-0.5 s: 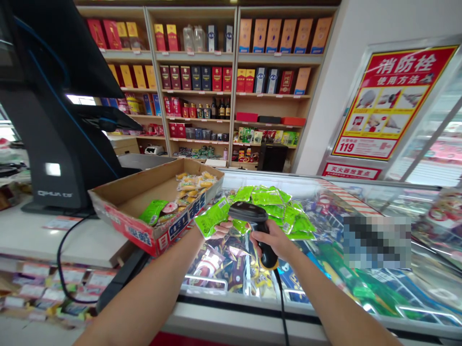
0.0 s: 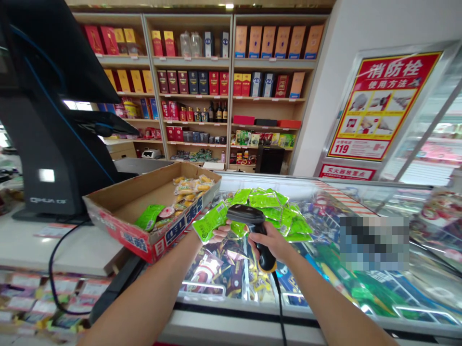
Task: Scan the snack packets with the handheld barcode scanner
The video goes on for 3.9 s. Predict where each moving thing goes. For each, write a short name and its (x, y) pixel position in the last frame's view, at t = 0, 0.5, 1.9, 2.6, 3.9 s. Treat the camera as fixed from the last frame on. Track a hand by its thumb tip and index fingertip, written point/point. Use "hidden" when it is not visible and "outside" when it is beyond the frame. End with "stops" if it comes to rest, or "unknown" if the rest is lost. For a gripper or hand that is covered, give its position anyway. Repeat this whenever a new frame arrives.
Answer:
black handheld barcode scanner: (256, 227) (287, 203) (260, 218) (263, 219) (255, 230)
green snack packet: (149, 216) (149, 216) (156, 196) (212, 207) (200, 211)
right hand: (248, 235)/(247, 235) (276, 199)/(279, 206) (251, 220)/(252, 219) (257, 221)/(252, 218) (250, 227)/(247, 233)

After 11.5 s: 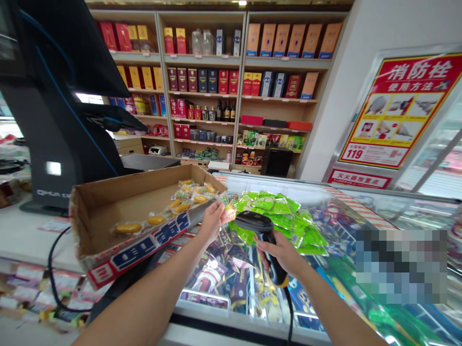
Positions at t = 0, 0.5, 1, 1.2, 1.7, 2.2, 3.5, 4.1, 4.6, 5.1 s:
black handheld barcode scanner: (264, 235) (286, 220) (296, 215) (295, 215) (287, 219) (282, 221) (270, 236) (279, 225) (279, 227) (277, 229)
clear-wrapped yellow snack: (227, 212) (240, 219) (270, 233) (270, 226) hidden hidden hidden hidden hidden hidden
clear-wrapped yellow snack: hidden hidden hidden hidden hidden (204, 187) (230, 212) (245, 224) hidden hidden
left hand: (228, 202)/(223, 209) (248, 220)/(243, 213) (269, 234)/(270, 235) (270, 227)/(270, 231) (210, 192)/(211, 192) (208, 185)/(204, 186) (235, 210)/(233, 213) (245, 230)/(246, 221) (209, 186)/(204, 187) unknown
right hand: (254, 242)/(257, 245) (278, 217)/(274, 217) (292, 212)/(284, 211) (292, 211)/(284, 211) (280, 217)/(274, 216) (275, 220)/(270, 219) (260, 241)/(263, 244) (271, 223)/(269, 225) stops

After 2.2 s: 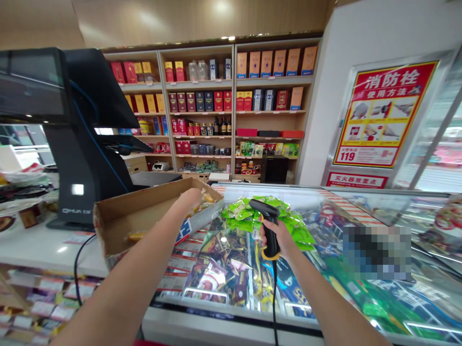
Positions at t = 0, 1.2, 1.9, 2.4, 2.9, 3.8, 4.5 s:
black handheld barcode scanner: (269, 221) (259, 234) (267, 224) (267, 225) (265, 227) (260, 229) (261, 229)
clear-wrapped yellow snack: (203, 197) (226, 217) (240, 227) hidden hidden hidden hidden
left hand: (207, 195)/(203, 196) (230, 215)/(229, 218) (241, 232)/(241, 225) (208, 196)/(203, 196) unknown
right hand: (262, 220)/(260, 220) (250, 238)/(254, 242) (259, 223)/(259, 225) (258, 223)/(257, 224) (257, 224)/(256, 225) (252, 230)/(254, 233) (253, 229)/(253, 230)

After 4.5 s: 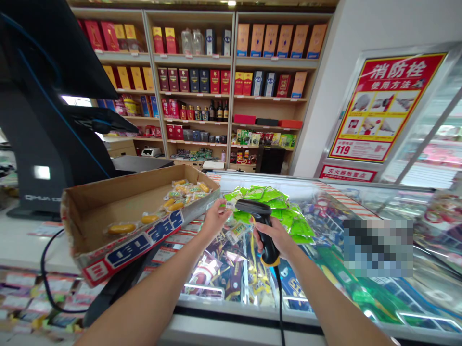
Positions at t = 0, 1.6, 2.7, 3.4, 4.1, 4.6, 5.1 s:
black handheld barcode scanner: (261, 223) (269, 216) (260, 227) (262, 224) (271, 216) stops
clear-wrapped yellow snack: hidden (200, 168) (222, 201) (229, 204) hidden hidden hidden
left hand: (234, 212)/(229, 205) (204, 164)/(204, 167) (223, 196)/(218, 192) (231, 202)/(230, 200) unknown
right hand: (254, 223)/(253, 223) (261, 214)/(257, 214) (250, 231)/(253, 234) (255, 223)/(257, 227) (265, 212)/(260, 215) stops

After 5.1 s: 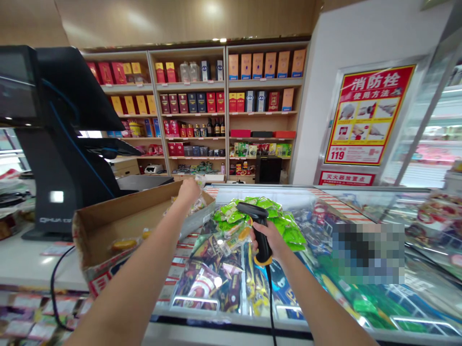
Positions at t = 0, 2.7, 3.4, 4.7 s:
left hand: (205, 187)/(201, 188) (201, 192)/(199, 191) (217, 209)/(216, 208) (220, 205)/(219, 217)

